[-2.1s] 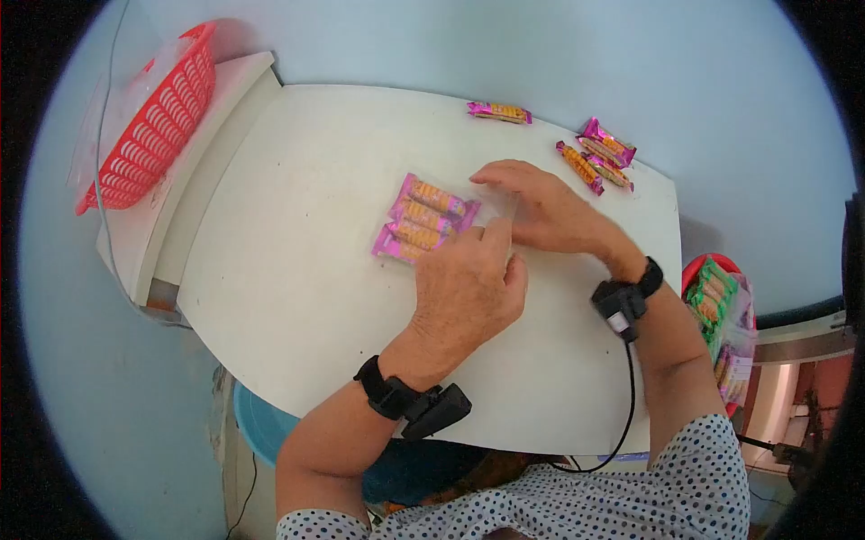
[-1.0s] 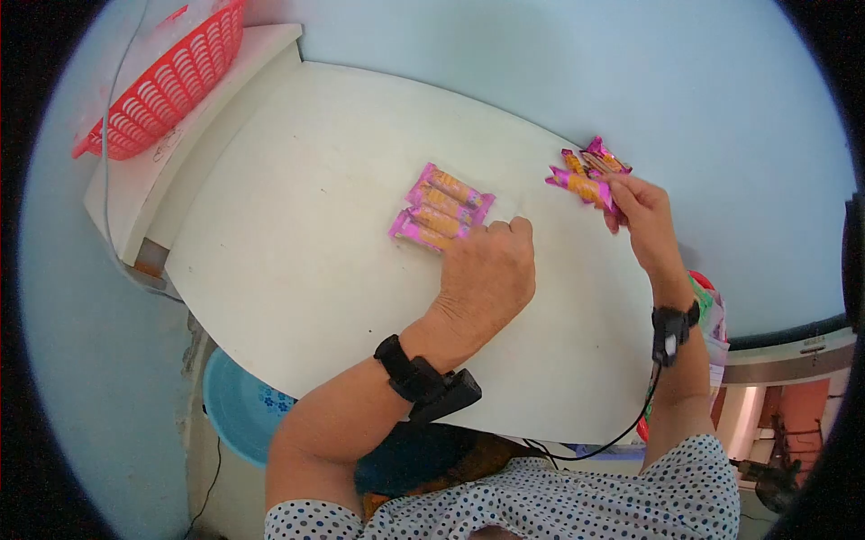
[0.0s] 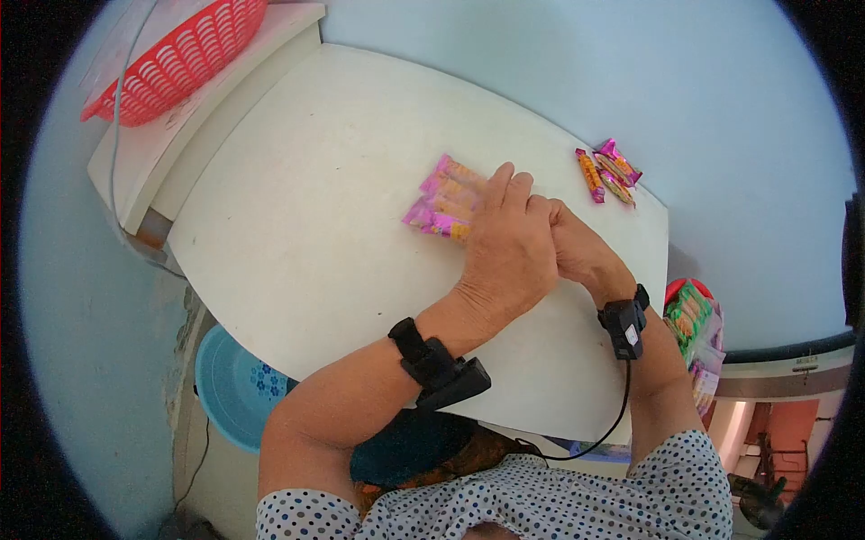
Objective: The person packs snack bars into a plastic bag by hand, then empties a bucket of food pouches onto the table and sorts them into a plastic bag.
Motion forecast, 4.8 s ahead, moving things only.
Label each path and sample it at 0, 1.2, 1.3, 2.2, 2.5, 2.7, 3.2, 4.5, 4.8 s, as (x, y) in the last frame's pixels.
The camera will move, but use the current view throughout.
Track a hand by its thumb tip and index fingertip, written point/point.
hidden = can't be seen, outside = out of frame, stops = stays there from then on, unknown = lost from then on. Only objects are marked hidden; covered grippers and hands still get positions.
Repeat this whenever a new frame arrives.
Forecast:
clear zip bag of snack bars: (453, 200) (463, 202) (460, 203) (457, 215) (463, 216) (463, 215) (461, 215) (459, 227) (465, 228)
pink wrapped snack bar: (589, 175) (595, 186) (588, 221) (456, 227) hidden hidden hidden hidden hidden
pink wrapped snack bar: (616, 188) (616, 188) (616, 188) (616, 188) (616, 188) (616, 188) (626, 183) (471, 217) (470, 221)
right hand: (510, 230)/(504, 234) (622, 204)/(615, 203) (618, 222)/(606, 226) (514, 233)/(511, 241) (570, 201)/(563, 206) (629, 192)/(636, 186) (635, 206)/(637, 206) (521, 225)/(516, 232) (531, 237)/(529, 250)

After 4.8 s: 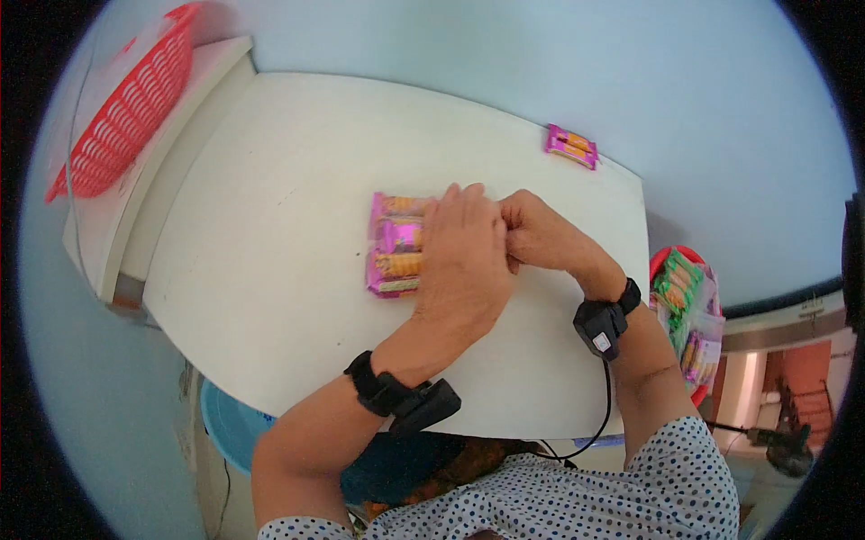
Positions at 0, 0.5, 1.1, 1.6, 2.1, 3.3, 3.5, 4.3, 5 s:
clear zip bag of snack bars: (403, 244) (406, 244) (397, 246) (401, 245) (403, 246) (406, 243) (400, 246) (432, 237) (430, 240)
pink wrapped snack bar: (570, 153) (571, 152) (546, 179) (509, 213) (418, 213) hidden hidden hidden hidden
pink wrapped snack bar: (574, 140) (574, 140) (574, 140) (574, 140) (574, 140) (572, 141) (572, 141) (568, 148) (555, 260)
left hand: (499, 223)/(493, 209) (496, 224)/(491, 219) (487, 226)/(485, 220) (497, 229)/(495, 220) (506, 235)/(504, 222) (517, 246)/(497, 248) (517, 263)/(492, 254) (491, 250)/(487, 254) (496, 242)/(498, 230)
right hand: (481, 238)/(482, 251) (587, 172)/(590, 157) (573, 171)/(560, 178) (512, 192)/(499, 204) (471, 217)/(455, 178) (588, 160)/(589, 140) (584, 161)/(589, 140) (580, 145)/(566, 153) (564, 262)/(538, 258)

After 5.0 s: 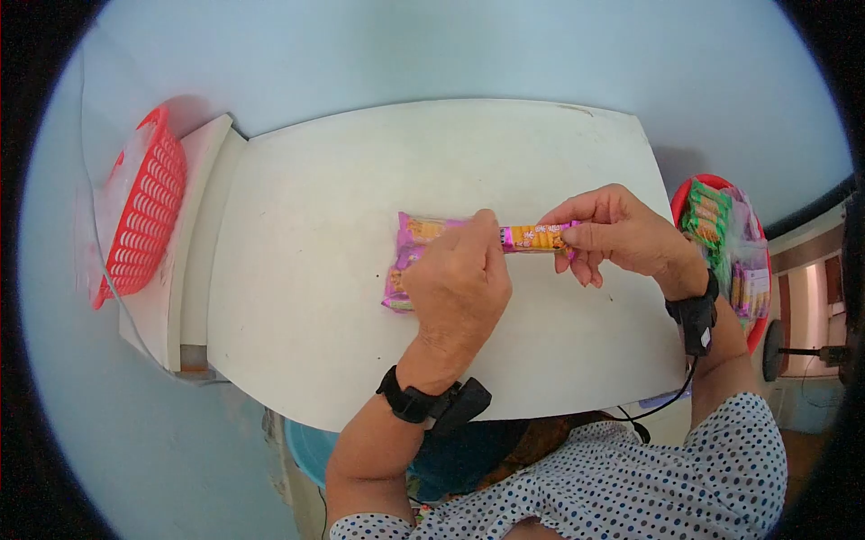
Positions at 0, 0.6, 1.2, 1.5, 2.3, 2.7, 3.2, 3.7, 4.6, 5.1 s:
clear zip bag of snack bars: (422, 248) (446, 242) (504, 248) (503, 247) (507, 248) (515, 243) (495, 248) (483, 253) outside outside
pink wrapped snack bar: (538, 238) (461, 223) hidden hidden hidden hidden hidden hidden hidden hidden
left hand: (488, 230)/(486, 219) (521, 248)/(529, 225) (487, 228)/(486, 204) (485, 228)/(484, 197) (532, 262)/(510, 203) (540, 266)/(512, 197) (497, 307)/(489, 258) (491, 316)/(503, 290) outside outside
right hand: (564, 232)/(541, 234) (513, 235)/(519, 214) (530, 225)/(527, 214) (528, 229)/(523, 211) (537, 221)/(536, 212) (547, 217)/(528, 206) (549, 219)/(532, 216) (545, 226)/(523, 227) outside/(466, 538) outside

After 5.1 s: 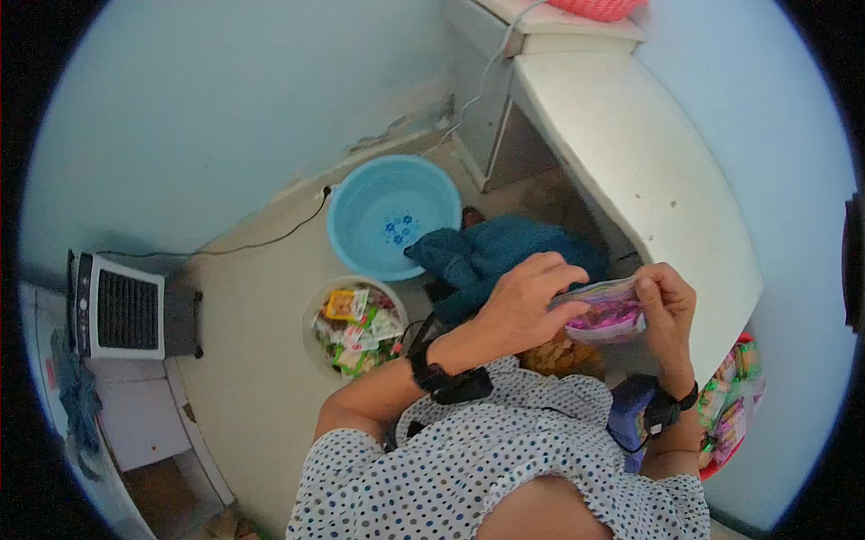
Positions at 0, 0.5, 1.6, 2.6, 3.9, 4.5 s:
clear zip bag of snack bars: (603, 313) (574, 335) (602, 385) (604, 381) (593, 375) (593, 374)
left hand: (580, 306)/(578, 286) (553, 317)/(552, 315) (602, 354)/(595, 348) (606, 360)/(602, 355) (596, 359)/(589, 354) (596, 353)/(591, 350)
right hand: (641, 279)/(633, 285) (618, 289)/(612, 302) (632, 353)/(622, 356) (615, 365)/(616, 350) (616, 358)/(607, 357) (615, 364)/(604, 359)

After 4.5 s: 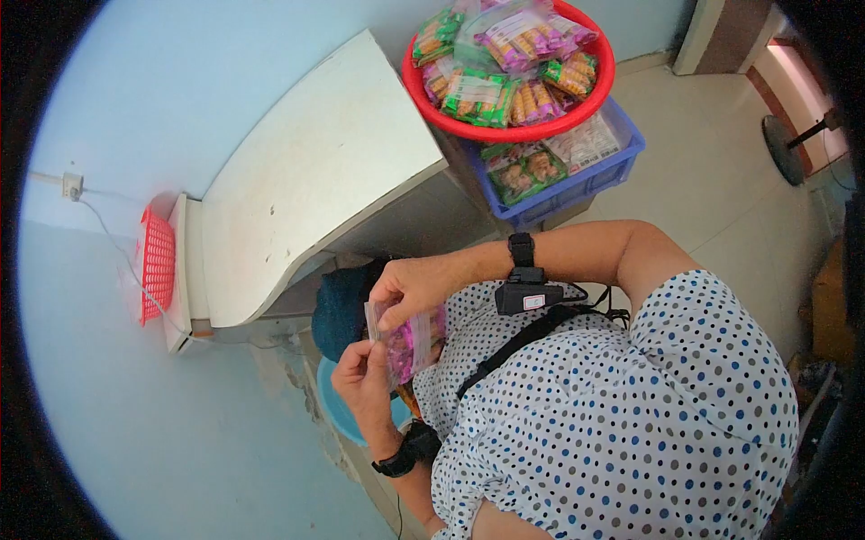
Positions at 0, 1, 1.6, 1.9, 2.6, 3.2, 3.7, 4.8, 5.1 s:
clear zip bag of snack bars: (409, 342) (398, 347) (429, 134) (539, 80) (529, 76) hidden hidden hidden hidden
white bucket of food pouches: (411, 480) (411, 480) (411, 480) (411, 480) (411, 480) (411, 480) (421, 440) (408, 426) (399, 425)
left hand: (380, 344)/(381, 345) (360, 349)/(367, 351) (327, 357)/(349, 344) (332, 364)/(354, 352) (335, 383)/(353, 373) (353, 454)/(358, 449) (443, 466)/(450, 463) (443, 458)/(443, 454) (425, 464)/(426, 465)
right hand: (384, 328)/(389, 331) (418, 347)/(391, 330) (441, 112)/(434, 103) (542, 68)/(552, 47) (537, 76)/(539, 54) (262, 301)/(236, 286) (273, 267)/(233, 260) (288, 253)/(237, 247) (281, 257)/(232, 247)

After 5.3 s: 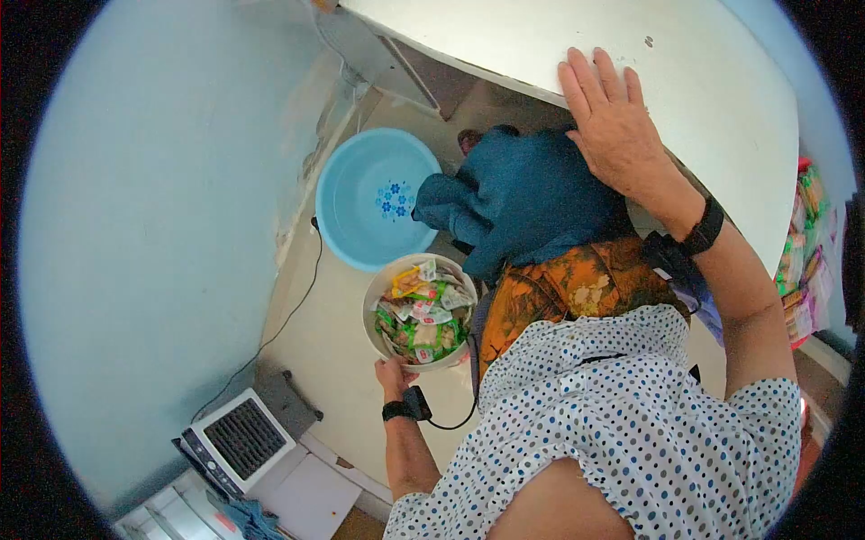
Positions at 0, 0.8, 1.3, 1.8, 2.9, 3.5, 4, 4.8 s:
white bucket of food pouches: (420, 312) (392, 321) (426, 339) (486, 370) (818, 132) hidden hidden hidden
left hand: (400, 357)/(392, 356) (365, 383)/(353, 375) (359, 403)/(336, 379) (279, 424)/(261, 383) unknown
right hand: (580, 119)/(568, 67) (526, 235)/(514, 182) (470, 287)/(458, 294) (585, 283)/(540, 254) (792, 217)/(769, 157) (828, 210)/(820, 158) (795, 114)/(773, 80) (749, 27)/(720, 13)

